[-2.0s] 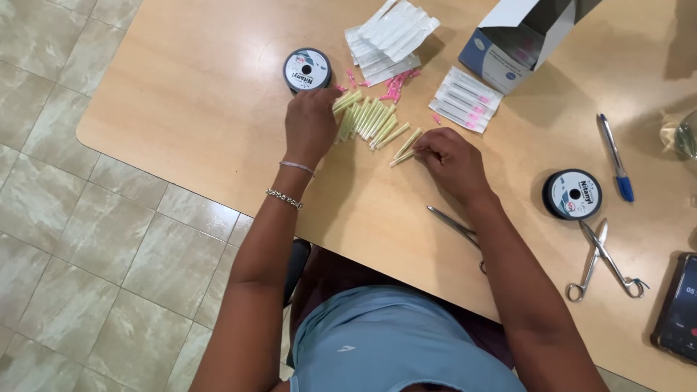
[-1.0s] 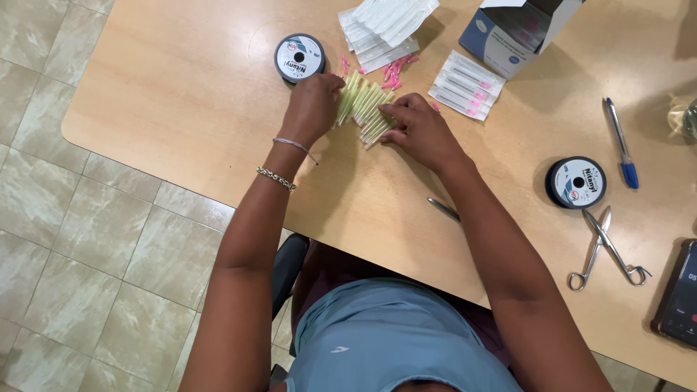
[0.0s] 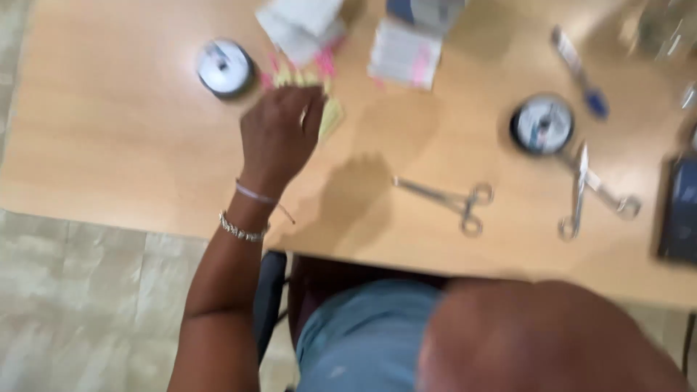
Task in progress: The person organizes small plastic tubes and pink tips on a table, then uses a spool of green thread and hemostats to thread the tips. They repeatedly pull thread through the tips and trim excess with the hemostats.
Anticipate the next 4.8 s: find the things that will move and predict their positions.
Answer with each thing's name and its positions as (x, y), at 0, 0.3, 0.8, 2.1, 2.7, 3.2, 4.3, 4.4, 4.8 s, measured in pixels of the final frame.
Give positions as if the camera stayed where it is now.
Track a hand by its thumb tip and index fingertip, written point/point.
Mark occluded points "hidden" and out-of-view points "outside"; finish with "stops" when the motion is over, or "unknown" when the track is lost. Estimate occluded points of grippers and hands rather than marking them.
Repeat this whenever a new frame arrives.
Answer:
spool of neon green thread: (224, 68) (224, 68) (224, 68) (238, 74) (217, 68) stops
left hand: (324, 99)/(320, 94) (371, 111)/(353, 135) (356, 133)/(354, 128) (259, 90)/(264, 99) (263, 101)/(262, 89) (284, 73)/(291, 62) (267, 90)/(271, 86) (265, 89)/(265, 83) (245, 82)/(196, 44)
right hand: (631, 369)/(533, 311) (614, 365)/(535, 326) (584, 360)/(533, 357) (409, 164)/(409, 130) (373, 132)/(372, 111) (341, 96)/(334, 86) (289, 95)/(281, 82) (282, 89)/(272, 81) (255, 85)/(256, 77)

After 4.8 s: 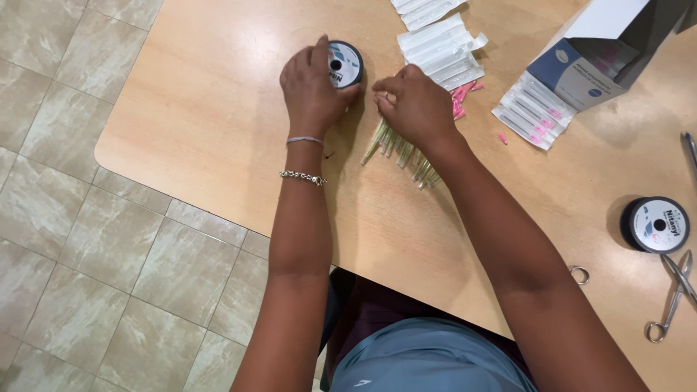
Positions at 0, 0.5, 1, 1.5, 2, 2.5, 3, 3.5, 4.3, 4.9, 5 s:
spool of neon green thread: (338, 65) (205, 26) (233, 12) (578, 201) (612, 195) (598, 213) (620, 241) (624, 240) (627, 230) (608, 199) (609, 198)
left hand: (358, 87)/(324, 38) (234, 34)/(183, 25) (253, 39)/(220, 9) (589, 251)/(598, 162) (529, 112)/(496, 88) (600, 213)/(593, 194) (620, 243)/(612, 219) (623, 242)/(615, 218) (625, 233)/(619, 208) (607, 214)/(609, 187) (608, 216)/(609, 185)
right hand: (377, 97)/(376, 86) (391, 110)/(384, 108) (491, 110)/(484, 97) (615, 196)/(610, 171) (661, 197)/(656, 178) outside outside outside outside (612, 209)/(643, 181) (611, 212)/(635, 191)

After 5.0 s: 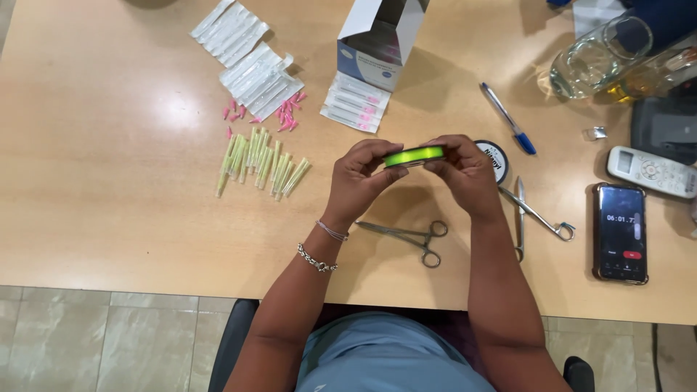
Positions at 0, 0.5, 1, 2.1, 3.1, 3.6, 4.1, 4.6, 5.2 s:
spool of neon green thread: (415, 156) (440, 158) (453, 162) (479, 162) (551, 147) (471, 148) (444, 174) (453, 164) (467, 153)
left hand: (407, 172)/(397, 147) (410, 183)/(405, 167) (403, 171)/(401, 165) (382, 158)/(381, 161) (285, 130)/(288, 119) (399, 172)/(400, 158) (414, 187)/(415, 178) (364, 170)/(364, 167) (343, 166)/(343, 168)
right hand: (426, 166)/(435, 143) (463, 155)/(457, 132) (480, 144)/(460, 127) (507, 134)/(487, 122) (562, 141)/(544, 118) (500, 130)/(486, 120) (478, 153)/(461, 139) (449, 173)/(458, 159) (460, 155)/(459, 153)

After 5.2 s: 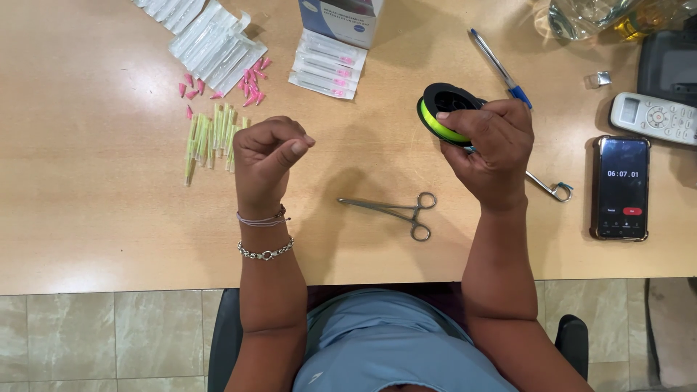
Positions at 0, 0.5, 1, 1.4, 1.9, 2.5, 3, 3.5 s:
spool of neon green thread: (450, 114) (456, 112) (463, 114) (467, 109) (447, 112) (435, 109) (471, 87) (563, 63)
left hand: (309, 142)/(310, 144) (273, 162)/(280, 165) (175, 127)/(204, 127) (209, 116)/(226, 113) (399, 147)/(388, 109) (384, 140)/(377, 132) (354, 157)/(360, 164) (306, 206)/(300, 196)
right hand: (442, 118)/(440, 116) (438, 118)/(447, 109) (476, 100)/(496, 74) (477, 96)/(492, 78) (467, 103)/(486, 89) (448, 111)/(467, 85) (490, 95)/(502, 87) (562, 88)/(583, 91)

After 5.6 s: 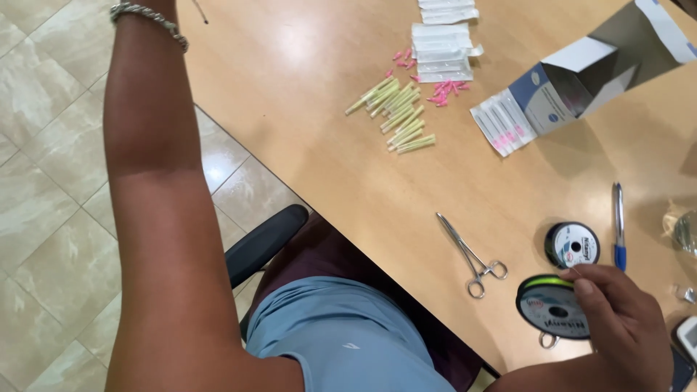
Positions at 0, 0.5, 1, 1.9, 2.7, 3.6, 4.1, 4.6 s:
spool of neon green thread: (555, 307) (543, 269) (543, 290) (597, 197) stops
steel scissors: (548, 340) (548, 340) (548, 340) (548, 340) (595, 320) (618, 276) (620, 187) (666, 276)
right hand: (585, 282)/(567, 278) (555, 242)/(547, 239) (546, 271)/(564, 252) (641, 202)/(647, 192) (556, 349)/(597, 345) (592, 268)/(565, 265) (584, 195)/(553, 218) (595, 303)/(609, 298)

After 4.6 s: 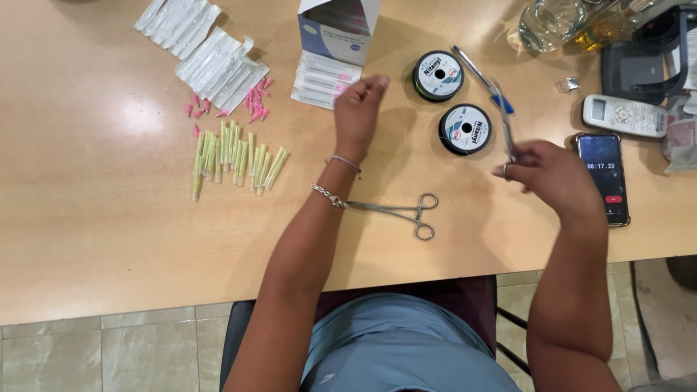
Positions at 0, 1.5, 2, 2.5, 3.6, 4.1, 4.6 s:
steel scissors: (507, 133) (517, 174) stops
left hand: (384, 77)/(386, 78) outside unknown
right hand: (498, 170)/(506, 153) (404, 229)/(395, 226) (455, 159)/(467, 177) (598, 64)/(580, 61) (478, 109)/(466, 116) (449, 149)/(462, 120) (340, 117)/(340, 104)

